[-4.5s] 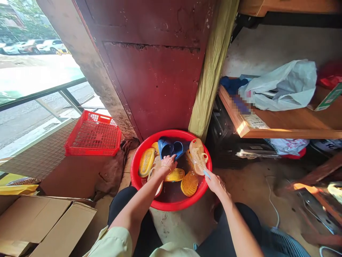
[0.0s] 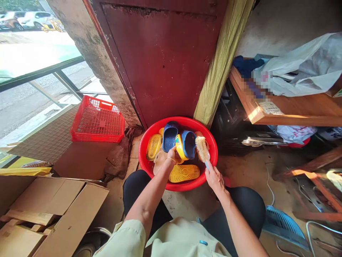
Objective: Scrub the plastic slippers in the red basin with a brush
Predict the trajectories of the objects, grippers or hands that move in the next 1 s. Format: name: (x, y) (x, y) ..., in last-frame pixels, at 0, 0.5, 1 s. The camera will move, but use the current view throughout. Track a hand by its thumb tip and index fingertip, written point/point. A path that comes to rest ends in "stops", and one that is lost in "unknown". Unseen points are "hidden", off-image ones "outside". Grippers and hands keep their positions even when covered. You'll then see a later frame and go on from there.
scrub brush with blue handle: (204, 152) (193, 155) (189, 153)
right hand: (209, 170)/(208, 160) (201, 171)/(198, 161) (197, 168)/(194, 160)

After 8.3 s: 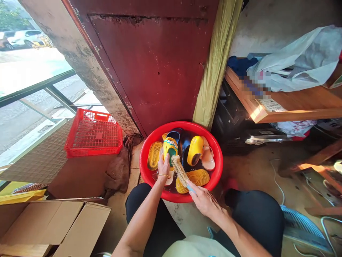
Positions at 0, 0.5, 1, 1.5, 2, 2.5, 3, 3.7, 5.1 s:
scrub brush with blue handle: (181, 172) (179, 167) (193, 146) (203, 166) (212, 154) (192, 161) (192, 156) (180, 158) (194, 150)
blue plastic slipper: (174, 137) (174, 137) (174, 137) (174, 137) (174, 137) (174, 137) (174, 150) (176, 155) (173, 146)
yellow slipper with green insole: (170, 150) (174, 151) (180, 158) (186, 144) (202, 144) (215, 144) stops
left hand: (168, 153)/(168, 151) (169, 156)/(170, 154) (177, 158)/(179, 159) (182, 148)/(185, 153) unknown
right hand: (191, 193)/(185, 179) (186, 184)/(179, 173) (197, 165)/(194, 155) (210, 188)/(207, 174) (218, 172)/(216, 162) (204, 179)/(200, 167) (199, 177)/(194, 165) (185, 168)/(179, 161) (202, 168)/(200, 157)

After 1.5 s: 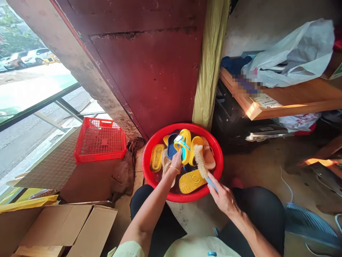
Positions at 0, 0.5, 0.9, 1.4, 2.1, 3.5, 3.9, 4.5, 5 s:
scrub brush with blue handle: (203, 166) (212, 154) (193, 162) (192, 157) (181, 159) (193, 151) (218, 147) (198, 155) (182, 148)
beige strappy sandal: (167, 168) (167, 168) (167, 168) (167, 168) (167, 168) (167, 168) (167, 168) (173, 170) (176, 171)
blue plastic slipper: (172, 145) (172, 145) (172, 145) (174, 152) (176, 157) (173, 148) (208, 150) stops
yellow slipper with green insole: (183, 146) (198, 145) (212, 144) stops
right hand: (211, 188)/(208, 174) (219, 172)/(216, 162) (205, 179)/(201, 168) (200, 178)/(195, 166) (185, 169)/(180, 163) (202, 168)/(200, 158) (223, 166)/(222, 155) (208, 172)/(204, 161) (191, 166)/(186, 157)

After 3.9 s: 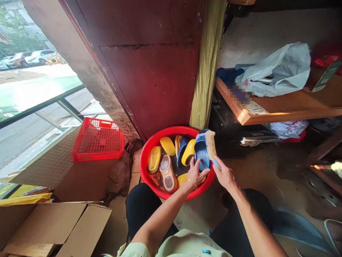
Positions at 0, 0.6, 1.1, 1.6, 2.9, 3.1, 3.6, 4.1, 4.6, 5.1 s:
scrub brush with blue handle: (212, 148) (194, 156) (179, 149) (188, 169) (203, 148) (195, 155) (197, 155) (175, 159) (179, 179) (186, 183)
beige strappy sandal: (168, 173) (171, 170) (172, 169) (169, 161) (194, 144) (170, 141) stops
blue plastic slipper: (203, 151) (193, 155) stops
yellow slipper with cartoon strap: (187, 180) (187, 180) (187, 180) (187, 180) (187, 180) (187, 180) (177, 165) (164, 156) (161, 156) (171, 161)
right hand: (216, 166)/(215, 156) (202, 172)/(199, 162) (186, 166)/(182, 157) (192, 184)/(192, 175) (208, 163)/(207, 154) (203, 170)/(200, 160) (201, 172)/(200, 164) (183, 176)/(179, 167) (192, 197)/(185, 188) (201, 197)/(192, 191)

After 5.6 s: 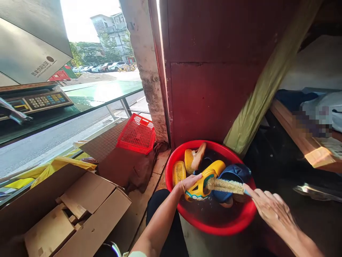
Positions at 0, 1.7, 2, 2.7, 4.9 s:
scrub brush with blue handle: (227, 186) (240, 152) (233, 156) (224, 164) (206, 174)
yellow slipper with cartoon strap: (205, 181) (226, 166) stops
small yellow slipper: (189, 160) (189, 160) (189, 160) (190, 159) (194, 178)
right hand: (258, 203)/(243, 187) (231, 166)/(234, 166) (231, 174)/(234, 167) (227, 185)/(229, 175) (207, 196)/(208, 191)

